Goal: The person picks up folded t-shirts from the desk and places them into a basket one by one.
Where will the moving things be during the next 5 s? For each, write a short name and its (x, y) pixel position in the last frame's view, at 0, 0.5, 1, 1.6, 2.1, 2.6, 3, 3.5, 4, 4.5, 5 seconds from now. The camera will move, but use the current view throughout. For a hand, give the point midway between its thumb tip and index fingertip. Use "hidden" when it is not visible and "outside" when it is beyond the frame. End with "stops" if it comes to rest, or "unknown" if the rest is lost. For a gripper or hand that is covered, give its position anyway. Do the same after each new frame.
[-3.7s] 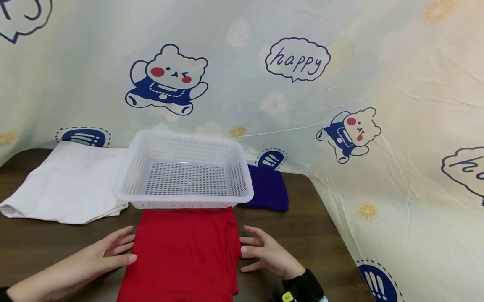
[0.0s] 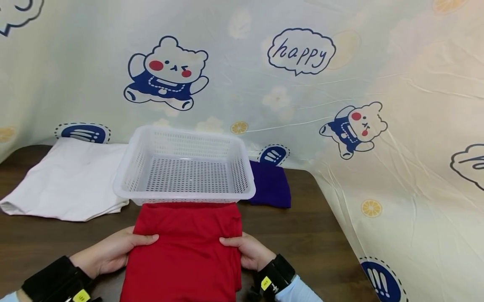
red folded t-shirt: (185, 250) (186, 245) (188, 229) (190, 195) (194, 169) (197, 152) (196, 142) (190, 151) (190, 160) stops
right hand: (211, 237) (216, 230) (220, 216) (224, 185) (225, 162) (227, 146) (223, 136) (214, 142) (213, 152) (211, 160) (213, 157)

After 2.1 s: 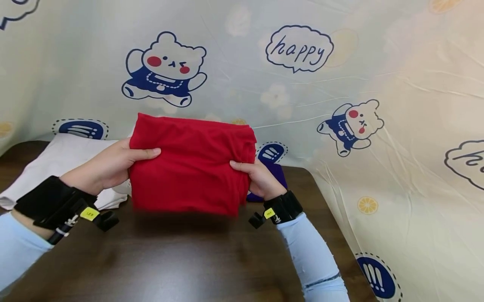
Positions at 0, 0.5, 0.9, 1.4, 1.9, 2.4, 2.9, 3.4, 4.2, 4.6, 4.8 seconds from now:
red folded t-shirt: (192, 165) (195, 148) (194, 138) (188, 148) (188, 157) (189, 160) stops
left hand: (153, 145) (158, 126) (159, 118) (155, 128) (157, 144) (157, 151) unknown
right hand: (223, 159) (225, 142) (221, 133) (212, 139) (211, 149) (209, 157) (211, 154) (212, 152) (214, 152) stops

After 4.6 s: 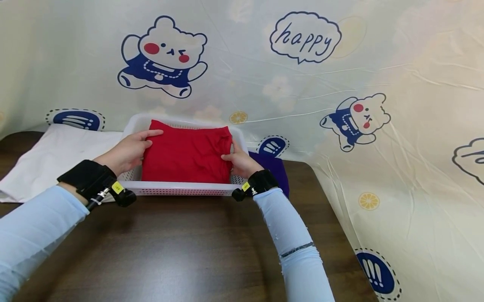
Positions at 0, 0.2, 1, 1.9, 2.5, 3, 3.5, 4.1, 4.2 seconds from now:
left hand: (150, 135) (150, 135) (149, 140) (138, 121) (114, 122) (85, 133) (93, 151) (95, 159) (97, 160)
right hand: (218, 145) (217, 144) (211, 155) (228, 140) (236, 149) (234, 152) stops

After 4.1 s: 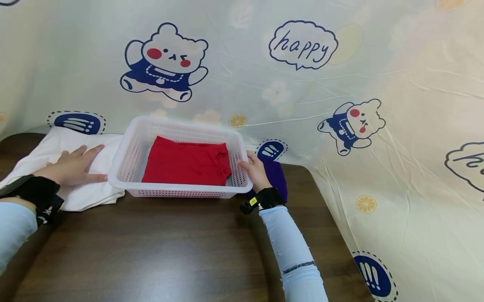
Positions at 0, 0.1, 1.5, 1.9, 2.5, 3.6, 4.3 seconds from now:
white folded t-shirt: (67, 169) (67, 169) (60, 191) hidden hidden (60, 240) (64, 253)
left hand: (96, 161) (98, 161) (93, 182) unknown

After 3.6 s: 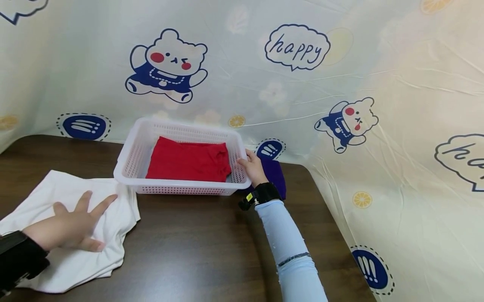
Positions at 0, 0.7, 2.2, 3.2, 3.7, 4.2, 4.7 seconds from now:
white folded t-shirt: (72, 228) (75, 240) (105, 249) (136, 245) (145, 246) (154, 246) (165, 244)
left hand: (103, 219) (108, 229) (137, 241) (165, 237) (172, 237) (179, 236) (189, 236)

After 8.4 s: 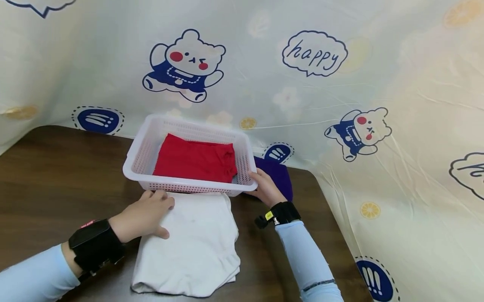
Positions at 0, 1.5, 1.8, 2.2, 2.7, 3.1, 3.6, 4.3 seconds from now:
left hand: (163, 225) (144, 223) (157, 226) (167, 224) (177, 221) (178, 222) (175, 221) (167, 219)
right hand: (240, 169) (231, 223) (229, 224) (222, 223) (213, 220) (208, 222) stops

